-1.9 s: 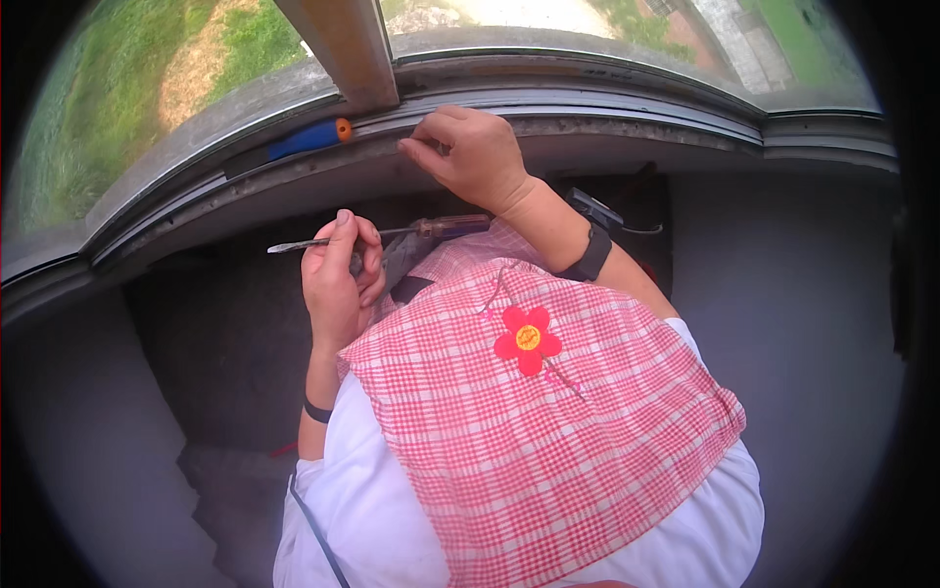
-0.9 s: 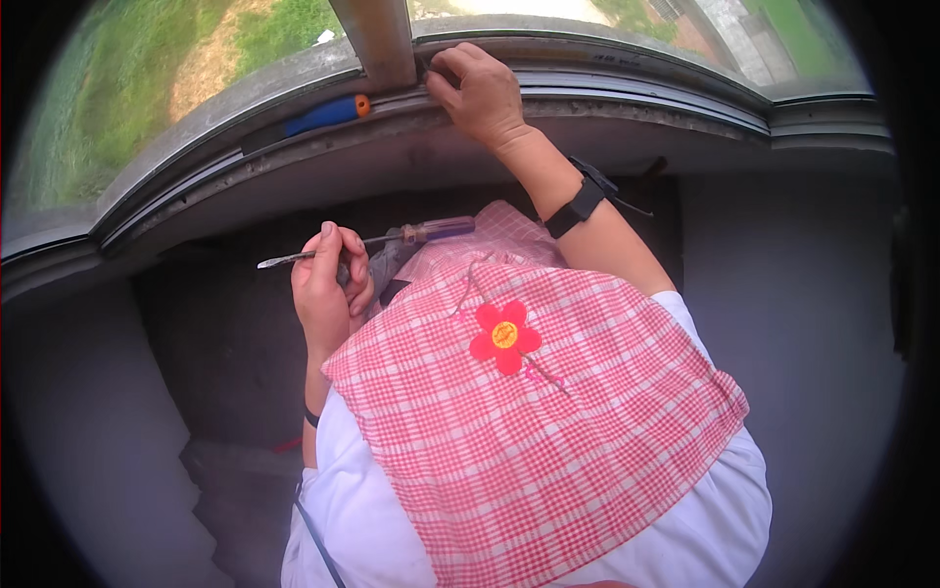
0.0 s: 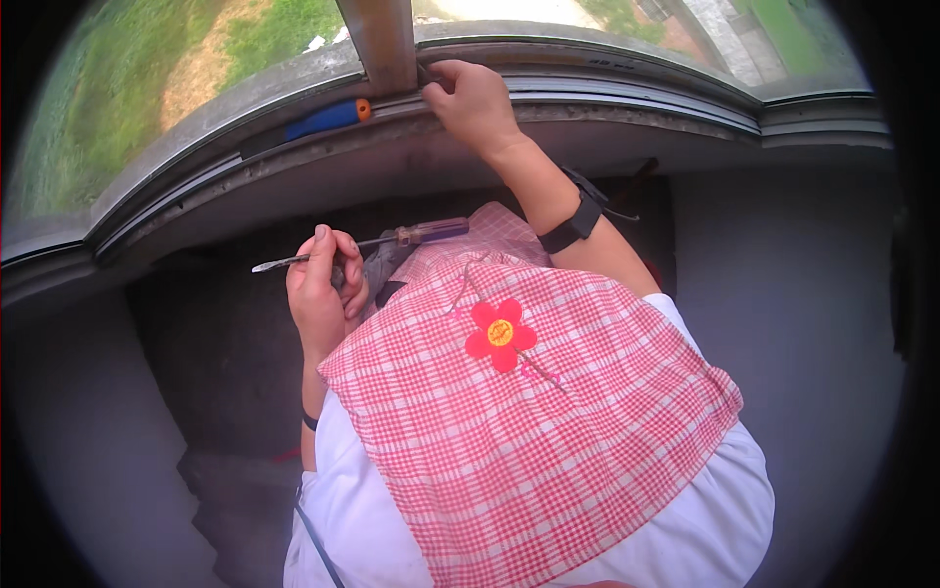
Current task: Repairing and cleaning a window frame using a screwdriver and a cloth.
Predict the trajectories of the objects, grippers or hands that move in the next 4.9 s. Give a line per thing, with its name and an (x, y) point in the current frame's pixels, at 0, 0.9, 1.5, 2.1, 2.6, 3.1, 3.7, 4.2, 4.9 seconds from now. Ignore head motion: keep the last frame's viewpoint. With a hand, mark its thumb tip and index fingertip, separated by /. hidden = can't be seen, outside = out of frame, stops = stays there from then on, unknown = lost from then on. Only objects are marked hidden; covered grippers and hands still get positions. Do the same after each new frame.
flathead screwdriver with clear purple handle: (367, 244) (346, 223) (316, 250) (289, 265) (268, 278) (278, 271) (261, 274) (302, 228) (462, 219)
gray cleaning cloth: (380, 265) (357, 246) (323, 276) (297, 288) (278, 298) (291, 292) (269, 297) (315, 253) (481, 254)
small scrap of film: (429, 76) (563, 132) (389, 172) hidden hidden hidden hidden hidden hidden
left hand: (317, 224)/(347, 251) (303, 207)/(328, 230) (280, 229)/(309, 261) unknown
right hand: (430, 82)/(434, 74) (576, 139)/(558, 127) (407, 160)/(403, 148) (373, 150)/(365, 139) (344, 76)/(304, 82) (378, 93)/(358, 88) (421, 114)/(423, 101) (419, 126)/(389, 103) (553, 103)/(540, 79)

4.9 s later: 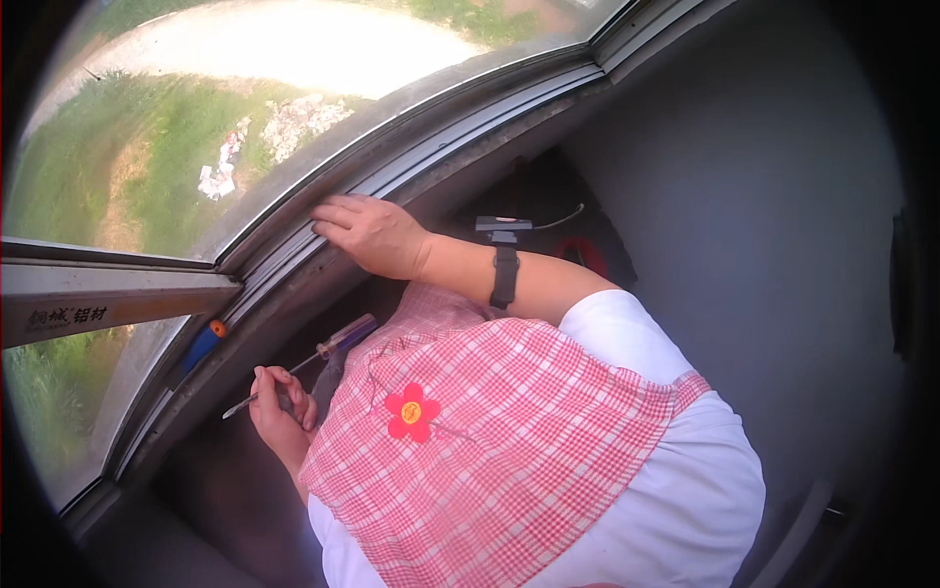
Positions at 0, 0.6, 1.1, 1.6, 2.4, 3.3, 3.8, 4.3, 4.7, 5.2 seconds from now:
flathead screwdriver with clear purple handle: (304, 365) (214, 436) (235, 382) (224, 399) (242, 529) (173, 450) (170, 443) (204, 420) (225, 390) (234, 388)
gray cleaning cloth: (326, 382) (221, 456) hidden hidden hidden (202, 501) (196, 467) (180, 415) (186, 404) (190, 394)
scraper with blue and orange handle: (197, 353) (197, 353) (181, 369) (178, 411) (278, 507) (308, 469) stops
left hand: (252, 367)/(279, 379) (187, 436)/(210, 449) (186, 402)/(161, 394) (168, 454)/(161, 452) (266, 540)/(269, 535) (179, 500)/(159, 468) (180, 452)/(176, 438) (174, 408)/(171, 397) (182, 389)/(169, 388) (191, 374)/(180, 381)
right hand: (342, 238)/(324, 226) (250, 434)/(241, 410) (255, 410)/(260, 399) (245, 427)/(253, 420) (255, 540)/(255, 535) (196, 482)/(196, 472) (196, 460)/(169, 446) (230, 441)/(210, 423) (250, 409)/(233, 389) (261, 405)/(245, 387)

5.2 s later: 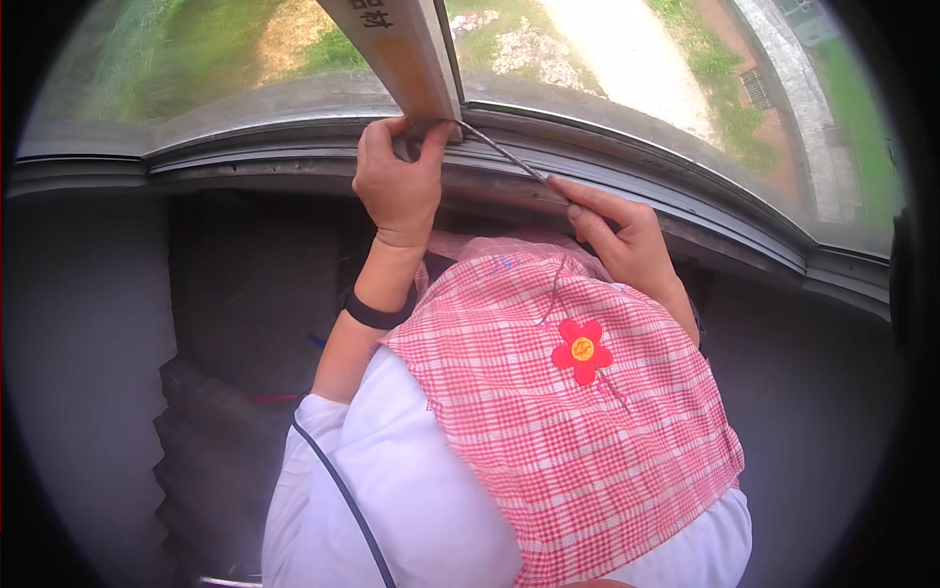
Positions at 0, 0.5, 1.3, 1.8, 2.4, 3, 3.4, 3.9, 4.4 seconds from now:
flathead screwdriver with clear purple handle: (538, 176) (527, 193) (498, 176) (485, 246) (452, 263) (458, 261) (462, 249) (528, 266) (528, 100)
gray cleaning cloth: (407, 147) (409, 163) (382, 154) (224, 222) (230, 219) (230, 234) (245, 197) (259, 190) (406, 267)
long printed protective film strip: (382, 26) (382, 26) (382, 26) (382, 26) (382, 26) (382, 26) (382, 26) outside outside
left hand: (446, 126)/(406, 124) (447, 138)/(410, 135) (416, 130)/(381, 129) (231, 172)/(212, 169) (226, 194)/(221, 188) (229, 195)/(213, 195) (244, 163)/(236, 161) (262, 154)/(258, 144) (390, 161)/(384, 149)
right hand: (577, 215)/(559, 186) (560, 240)/(545, 200) (534, 220)/(519, 178) (498, 307)/(501, 272) (454, 306)/(460, 280) (461, 306)/(467, 280) (465, 297)/(470, 273) (473, 303)/(479, 291) (469, 149)/(466, 117)

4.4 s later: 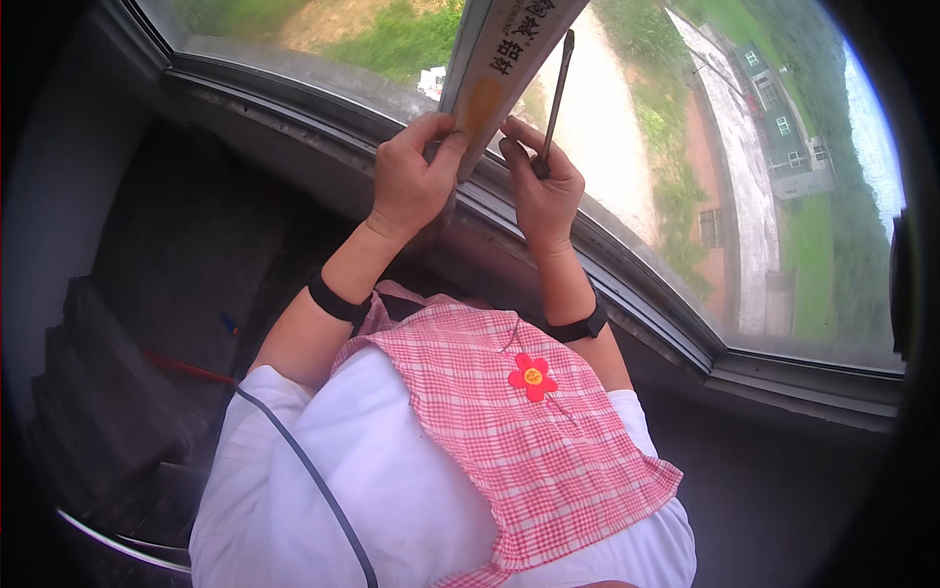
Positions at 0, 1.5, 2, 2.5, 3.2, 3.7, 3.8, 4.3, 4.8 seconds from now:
flathead screwdriver with clear purple handle: (552, 121) (560, 127) (542, 113) (548, 122) (568, 324) (694, 279) (710, 282) (675, 276) (675, 273)
gray cleaning cloth: (438, 218) (285, 196) hidden hidden (534, 402) (445, 381) (466, 377) (568, 354) (571, 374)
long printed protective film strip: (514, 41) outside hidden hidden (523, 323) (590, 253) (589, 260) (562, 244) (564, 266)
left hand: (457, 133)/(453, 128) (116, 154)/(171, 113) unknown
right hand: (508, 145)/(512, 124) (528, 130)/(533, 128) (520, 118)/(524, 119) (529, 127)/(532, 126) (562, 371)/(553, 341) (651, 323)/(653, 309) (667, 334)/(665, 319) (651, 321)/(654, 297) (657, 331)/(650, 316)

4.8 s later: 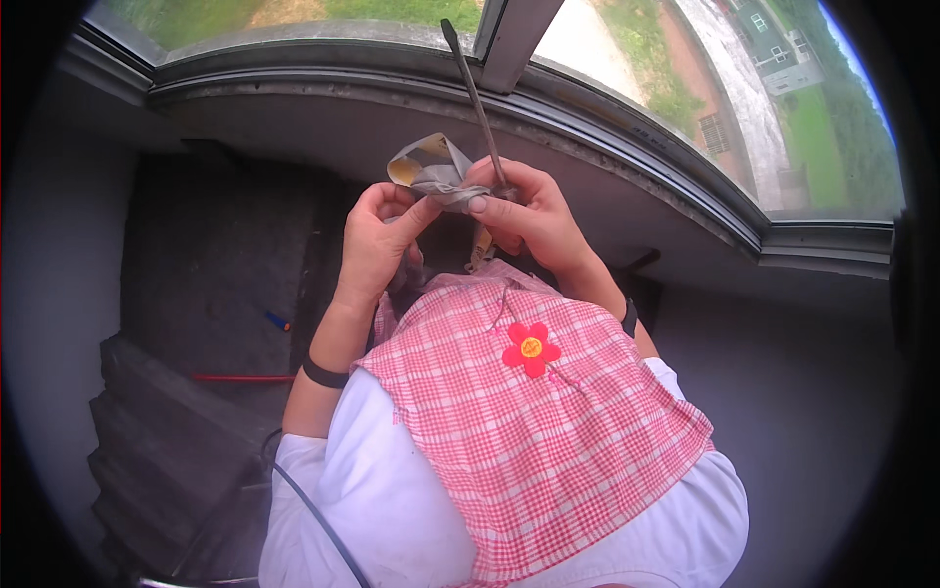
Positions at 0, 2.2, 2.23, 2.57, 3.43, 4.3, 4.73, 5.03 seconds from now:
flathead screwdriver with clear purple handle: (486, 132) (629, 106) (636, 105) (477, 144) (676, 245) (670, 284) (575, 168) (605, 161)
gray cleaning cloth: (410, 276) hidden hidden (373, 252) (439, 259) (388, 256) (410, 243) (516, 197)
long printed protective film strip: (438, 172) (518, 144) (525, 138) (436, 192) (639, 248) (599, 287) hidden hidden
left hand: (431, 198)/(427, 191) (478, 227)/(474, 218) (474, 227)/(470, 218) (392, 160)/(395, 156) (405, 196)/(403, 186) (321, 215)/(329, 209) (398, 188)/(405, 186) (518, 145)/(519, 149)
right hand: (478, 206)/(473, 191) (571, 142)/(575, 132) (566, 141)/(572, 129) (467, 208)/(470, 186) (661, 256)/(670, 249) (656, 294)/(656, 295) (595, 198)/(586, 194) (623, 186)/(610, 184)

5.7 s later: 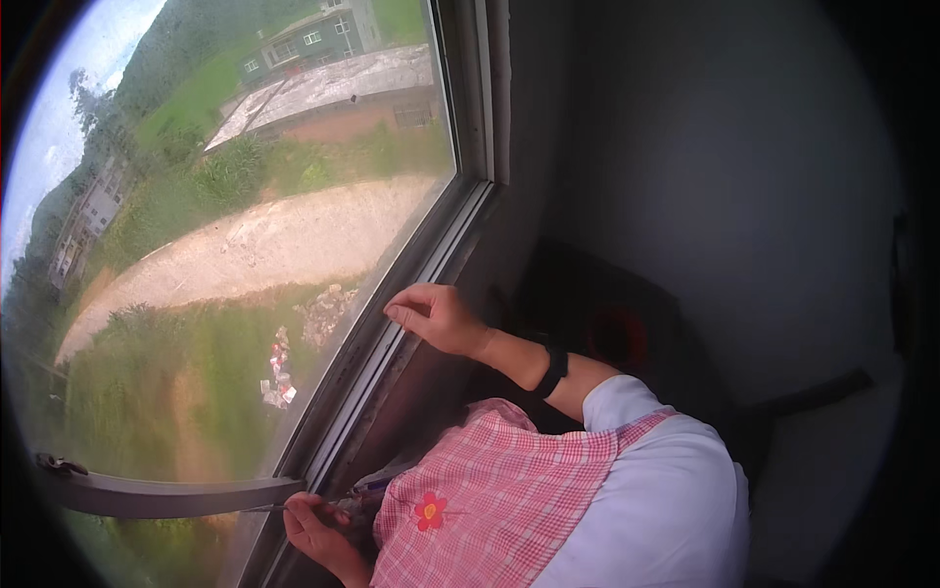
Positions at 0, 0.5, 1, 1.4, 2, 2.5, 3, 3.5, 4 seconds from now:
flathead screwdriver with clear purple handle: (331, 500) outside (181, 460) (191, 465) (187, 467) (199, 465) (207, 468) (218, 464) (201, 456)
gray cleaning cloth: (357, 512) (310, 587) (222, 456) (232, 463) (229, 461) (239, 457) (246, 461) (255, 457) (245, 444)
left hand: (287, 502)/(315, 506) outside (154, 453)/(173, 454) (161, 456)/(178, 462) (164, 450)/(176, 457) (168, 460)/(185, 463) (176, 465)/(192, 466) (180, 463)/(197, 463) (170, 450)/(187, 449)
right hand: (392, 313)/(393, 311) (470, 157)/(473, 154) (416, 80)/(417, 82) (418, 76)/(419, 78) (411, 80)/(417, 82) (421, 68)/(427, 68) (433, 68)/(437, 71) (431, 67)/(440, 70) (426, 64)/(433, 66)

